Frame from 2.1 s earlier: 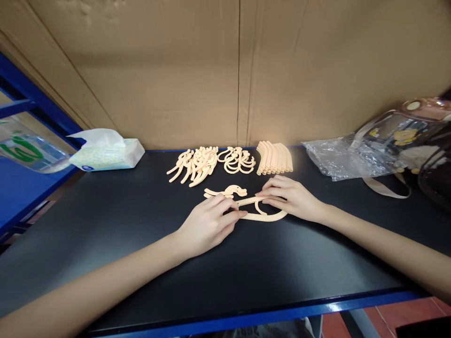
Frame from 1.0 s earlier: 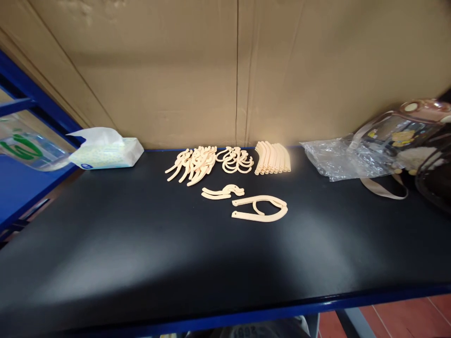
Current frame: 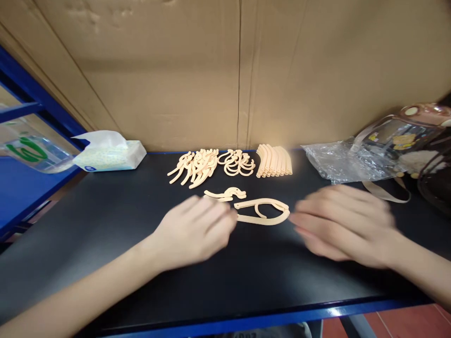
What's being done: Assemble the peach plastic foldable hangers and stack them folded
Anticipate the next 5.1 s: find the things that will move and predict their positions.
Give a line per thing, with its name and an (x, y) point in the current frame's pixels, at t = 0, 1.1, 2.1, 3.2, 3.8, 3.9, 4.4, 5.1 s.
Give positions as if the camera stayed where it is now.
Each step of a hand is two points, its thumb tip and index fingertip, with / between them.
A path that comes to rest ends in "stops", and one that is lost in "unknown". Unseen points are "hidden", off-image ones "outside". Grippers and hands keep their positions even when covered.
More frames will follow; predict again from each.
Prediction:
peach foldable hanger body with hook: (264, 211) (266, 200) stops
peach notched hanger end piece: (224, 196) (221, 190) (235, 208) (233, 221) stops
right hand: (306, 238)/(298, 229) (264, 217)/(264, 219) (258, 219)/(261, 216) (256, 224)/(254, 217) stops

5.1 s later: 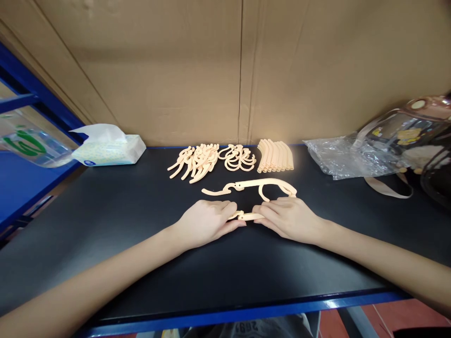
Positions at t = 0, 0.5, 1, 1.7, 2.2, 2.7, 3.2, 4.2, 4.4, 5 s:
peach foldable hanger body with hook: (268, 196) (266, 200) (266, 199) (266, 201) (267, 200) (267, 201) (266, 199) (257, 202) (257, 204) (262, 191)
peach notched hanger end piece: (235, 215) (235, 219) (236, 217) (235, 221) (236, 219) (236, 219) (235, 218) (231, 224) (226, 231) (243, 194)
left hand: (245, 223)/(228, 221) (244, 225)/(226, 221) (242, 219)/(231, 224) (244, 225)/(229, 224) (244, 224)/(227, 223) (243, 224)/(225, 222) (242, 220)/(226, 220) (231, 223)/(226, 226) (229, 228)/(225, 232) (222, 207)/(235, 211)
right hand: (256, 219)/(257, 214) (256, 221)/(259, 219) (258, 220)/(262, 221) (256, 225)/(262, 225) (256, 223)/(265, 225) (256, 224)/(265, 226) (256, 220)/(262, 221) (267, 204)/(263, 205) (267, 197)/(261, 199) (275, 184)/(264, 180)

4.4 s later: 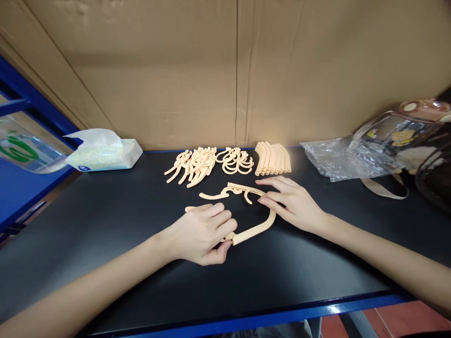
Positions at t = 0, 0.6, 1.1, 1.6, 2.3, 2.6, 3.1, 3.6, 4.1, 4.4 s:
peach foldable hanger body with hook: (255, 208) (260, 195) (261, 197) (251, 212) (247, 222) (243, 216) (226, 220) (217, 212) stops
peach notched hanger end piece: (224, 237) (241, 198) (238, 210) (236, 206) (236, 207) (237, 200) (231, 201) (227, 198) stops
peach notched hanger end piece: (221, 194) (221, 194) (221, 194) (221, 194) (221, 194) (228, 185) (236, 185) (266, 192) (278, 193) (270, 208)
left hand: (227, 234)/(223, 238) (220, 212)/(233, 216) (231, 220)/(236, 216) (225, 203)/(229, 199) (235, 231)/(241, 219) (232, 221)/(235, 214) (230, 215)/(226, 211) (215, 205)/(223, 204) (217, 202)/(220, 205) (217, 198)/(220, 202)
right hand: (265, 201)/(260, 203) (273, 187)/(262, 184) (273, 192)/(261, 185) (260, 210)/(252, 206) (255, 218)/(240, 200) (254, 213)/(242, 191) (256, 206)/(250, 186) (261, 208)/(256, 199) (256, 237)/(242, 218) (279, 200)/(262, 204)

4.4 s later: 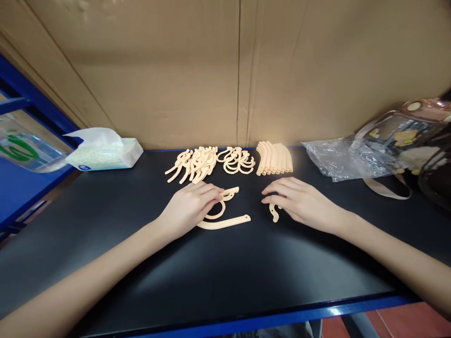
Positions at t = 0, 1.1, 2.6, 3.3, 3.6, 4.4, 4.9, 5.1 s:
peach notched hanger end piece: (228, 194) (230, 192) (238, 191) (238, 191) (238, 191) (240, 193) (243, 198) (243, 199)
peach notched hanger end piece: (273, 208) (268, 203) (261, 213) (264, 214) (265, 214) (263, 220) (262, 225) (262, 226)
left hand: (219, 198)/(222, 201) (237, 228)/(237, 225) (243, 225)/(240, 224) (243, 224)/(239, 225) (244, 225)/(239, 225) (244, 227)/(241, 227) (245, 230)/(242, 230) (244, 230)/(242, 231)
right hand: (282, 200)/(264, 204) (273, 204)/(259, 202) (257, 215)/(258, 219) (254, 217)/(263, 221) (255, 217)/(265, 222) (257, 221)/(265, 222) (258, 224)/(267, 223) (258, 225)/(267, 224)

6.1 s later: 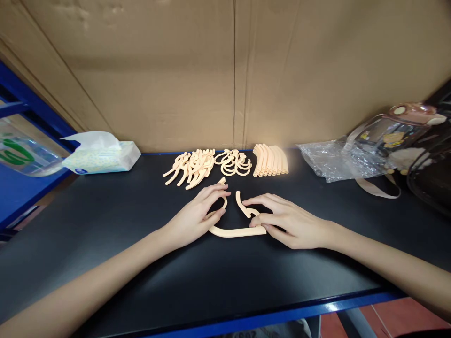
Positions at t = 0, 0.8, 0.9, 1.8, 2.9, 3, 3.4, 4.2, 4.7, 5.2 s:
peach foldable hanger body with hook: (221, 216) (223, 220) (223, 220) (245, 218) (241, 222) (241, 222) (207, 214) (186, 198) (181, 199) (181, 199)
peach notched hanger end piece: (221, 184) (216, 185) (216, 185) (230, 205) (232, 210) (231, 209) (196, 205) (181, 197) (173, 192) (173, 192)
peach notched hanger end piece: (247, 210) (242, 225) (242, 225) (258, 204) (226, 225) (225, 224) (192, 218) (174, 206) (168, 204) (168, 204)
left hand: (224, 210)/(232, 198) (226, 208)/(227, 201) (225, 208)/(228, 201) (222, 213)/(239, 201) (237, 241)/(242, 203) (236, 238)/(241, 205) (205, 227)/(206, 204) (185, 205)/(197, 183) (238, 241)/(244, 201) unknown
right hand: (265, 225)/(254, 232) (260, 244)/(244, 239) (262, 242)/(244, 239) (274, 202)/(255, 201) (261, 213)/(245, 198) (262, 208)/(247, 196) (262, 211)/(250, 199) unknown

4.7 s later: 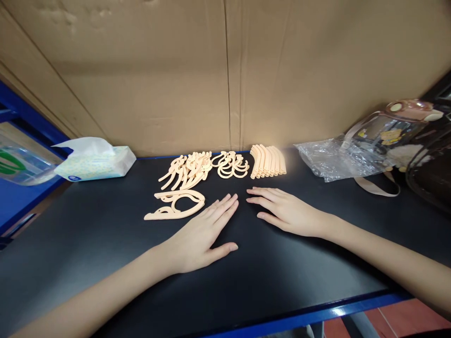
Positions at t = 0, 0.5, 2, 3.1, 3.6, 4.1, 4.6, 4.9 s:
pair of curved peach hanger arms: (280, 160) (280, 160) (281, 157) (246, 226) (246, 226) (249, 230) stops
right hand: (259, 216)/(247, 202) (259, 214)/(247, 201) (279, 157)/(282, 149) (250, 231)/(247, 227) (242, 228)/(242, 217) (240, 168)/(243, 170) (242, 162)/(244, 167) (241, 168)/(242, 172)

